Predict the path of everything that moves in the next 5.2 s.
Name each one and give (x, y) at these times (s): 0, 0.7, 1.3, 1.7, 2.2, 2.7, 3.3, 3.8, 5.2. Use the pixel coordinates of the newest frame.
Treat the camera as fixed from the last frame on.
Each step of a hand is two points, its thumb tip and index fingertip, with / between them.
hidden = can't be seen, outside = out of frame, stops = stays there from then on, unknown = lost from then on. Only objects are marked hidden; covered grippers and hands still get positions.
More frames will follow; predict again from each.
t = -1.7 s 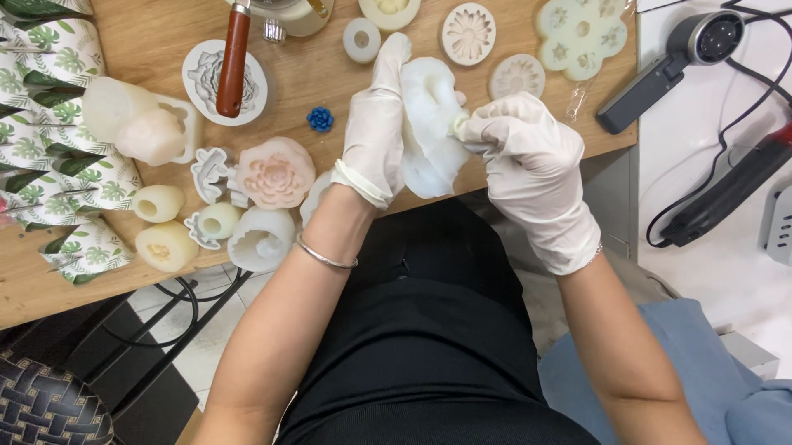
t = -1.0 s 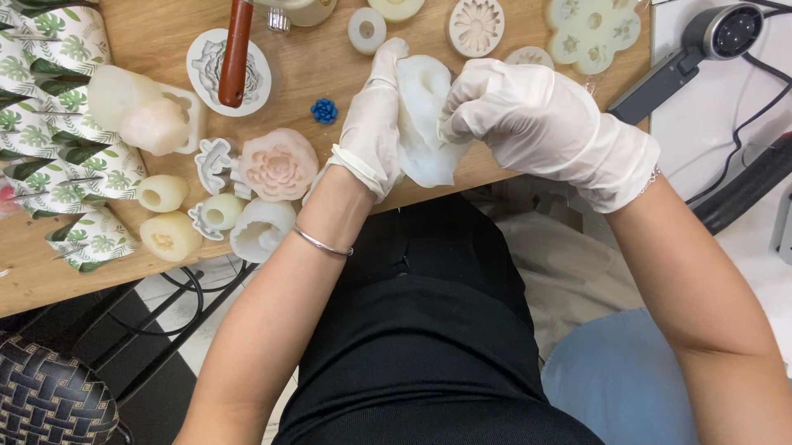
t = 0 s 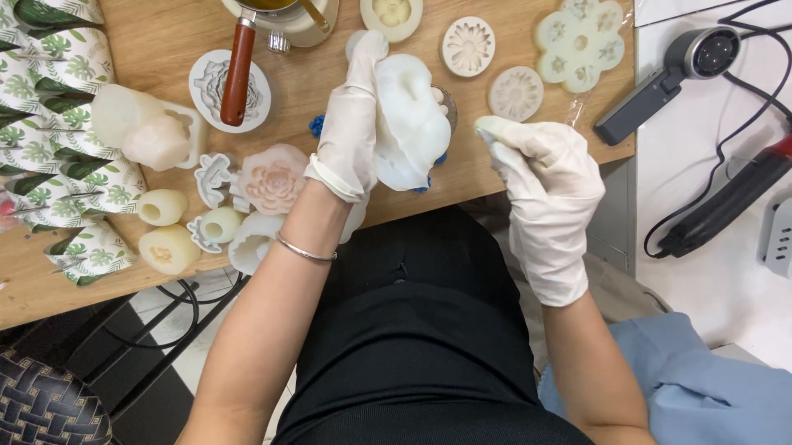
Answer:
large translucent white silicone mold: (408, 121) (413, 129) (411, 132) (420, 143) (417, 138) (422, 135) (430, 127) (434, 125) (425, 140)
left hand: (371, 35)/(417, 66) (369, 41)/(415, 70) (372, 46)/(416, 73) (409, 63)/(401, 96) (421, 74)/(391, 76) (403, 68)/(388, 76) (409, 64)/(395, 74) (421, 55)/(410, 68) (383, 68)/(421, 104)
right hand: (493, 148)/(492, 126) (452, 157)/(453, 141) (447, 164)/(448, 149) (476, 161)/(471, 145) (447, 143)/(447, 121) (448, 146)/(448, 131) (447, 156)/(442, 149) (459, 149)/(466, 145) (464, 72)/(459, 69)

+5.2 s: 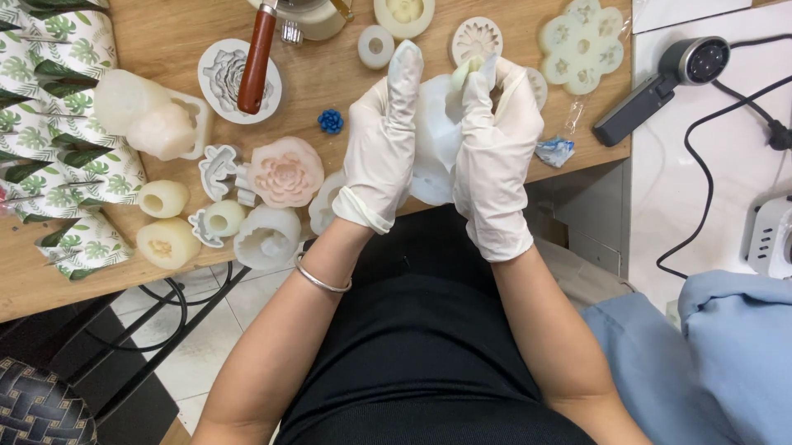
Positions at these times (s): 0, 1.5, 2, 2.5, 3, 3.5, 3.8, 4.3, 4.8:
large translucent white silicone mold: (437, 136) (456, 89) (435, 86) (471, 96) (484, 113) (513, 84) (509, 69) (497, 70) (511, 98)
left hand: (407, 62)/(434, 101) (413, 91)/(412, 79) (425, 125)/(425, 113) (415, 125)/(426, 118) (452, 144)/(456, 128) (494, 136)/(459, 84) (508, 63)/(492, 49) (436, 44)/(463, 49) (481, 84)/(494, 66)
right hand: (476, 72)/(469, 70) (503, 59)/(512, 56) (457, 120)/(459, 103) (511, 107)/(517, 105) (447, 142)/(455, 107) (567, 86)/(579, 67) (544, 104)/(559, 90) (578, 81)/(583, 68) (540, 96)/(519, 69)

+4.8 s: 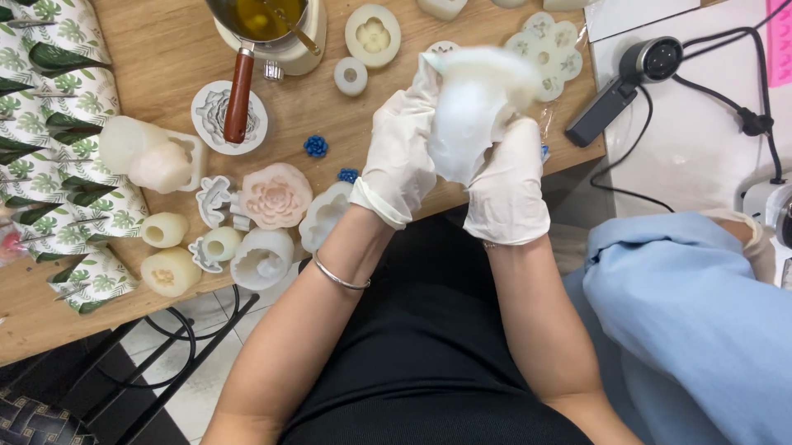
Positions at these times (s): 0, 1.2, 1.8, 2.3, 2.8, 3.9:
large translucent white silicone mold: (476, 111) (483, 144) (464, 158) (414, 132) (366, 123) (418, 148)
left hand: (443, 101)/(456, 85) (449, 93)/(475, 78) (466, 130)/(484, 119) (362, 95)/(416, 80) (305, 56)/(376, 64) (398, 96)/(419, 125)
right hand: (504, 107)/(482, 84) (461, 140)/(451, 114) (422, 176)/(414, 139) (477, 111)/(429, 106) (519, 158)/(500, 151) (479, 125)/(479, 125)

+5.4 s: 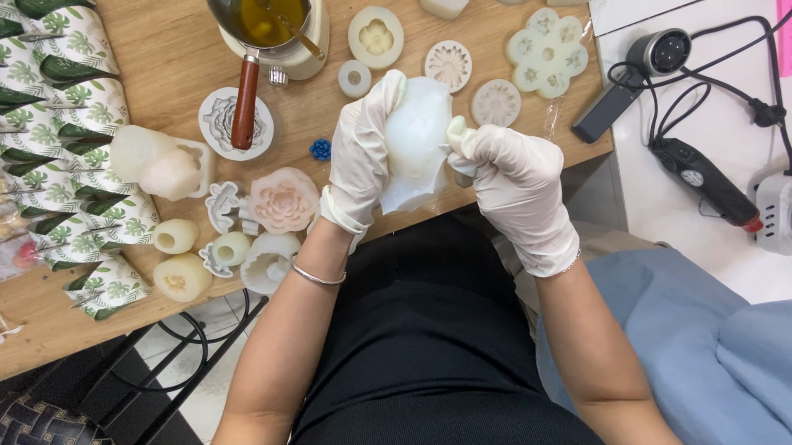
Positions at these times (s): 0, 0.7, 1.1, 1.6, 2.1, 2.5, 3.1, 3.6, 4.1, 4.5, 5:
large translucent white silicone mold: (416, 142) (416, 136) (422, 136) (423, 143) (429, 125) (417, 108) (413, 106) (411, 108) (415, 109) (414, 112) (412, 119)
left hand: (383, 90)/(409, 86) (379, 79)/(413, 114) (395, 77)/(429, 111) (393, 88)/(430, 114) (397, 71)/(426, 59) (377, 100)/(372, 57) (382, 106)/(365, 64) (386, 105)/(365, 66) (391, 120)/(368, 85) (396, 128)/(369, 85) (404, 126)/(368, 89)
right hand: (457, 143)/(466, 151) (450, 144)/(458, 157) (451, 133)/(469, 143) (451, 132)/(466, 137) (474, 125)/(492, 119) (457, 143)/(459, 129) (447, 154)/(446, 140) (458, 158)/(455, 142) (445, 169)/(445, 156) (456, 163)/(460, 152) (463, 155)/(467, 141)

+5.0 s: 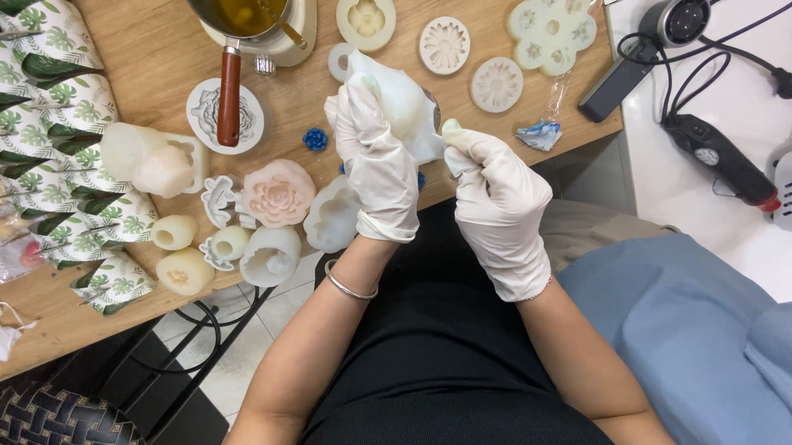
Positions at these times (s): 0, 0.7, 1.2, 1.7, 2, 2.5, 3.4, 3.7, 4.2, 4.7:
left hand: (396, 114)/(355, 77) (383, 99)/(371, 60) (407, 110)/(379, 65) (384, 94)/(387, 66) (390, 103)/(366, 51) (343, 73)/(378, 52) (340, 69)/(364, 45) (360, 67)/(384, 53) (379, 80)/(382, 67) (349, 60)/(364, 41)
right hand: (456, 145)/(458, 130) (455, 148)/(436, 145) (455, 153)/(438, 156) (438, 165)/(431, 163) (458, 127)/(456, 120) (455, 126)/(453, 121) (440, 126)/(431, 116) (444, 133)/(433, 127) (440, 139)/(425, 136) (457, 115)/(456, 99)

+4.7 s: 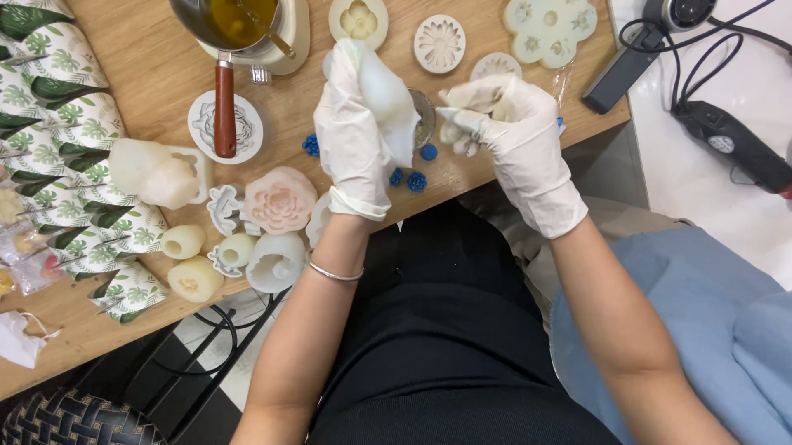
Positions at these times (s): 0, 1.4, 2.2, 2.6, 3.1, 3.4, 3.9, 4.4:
large translucent white silicone mold: (389, 101) (380, 112) (377, 120) (375, 117) (368, 113) (352, 108) (358, 112) (391, 128)
left hand: (343, 61)/(360, 40) (316, 69)/(363, 54) (321, 66)/(363, 58) (320, 69)/(361, 63) (306, 73)/(352, 62) (287, 78)/(317, 56) (320, 93)/(331, 81) (358, 114)/(371, 116)
right hand: (455, 113)/(454, 97) (452, 139)/(418, 114) (459, 139)/(416, 130) (445, 150)/(415, 142) (432, 176)/(404, 170) (436, 156)/(426, 150) (443, 146)/(440, 131) (385, 132)/(373, 118)

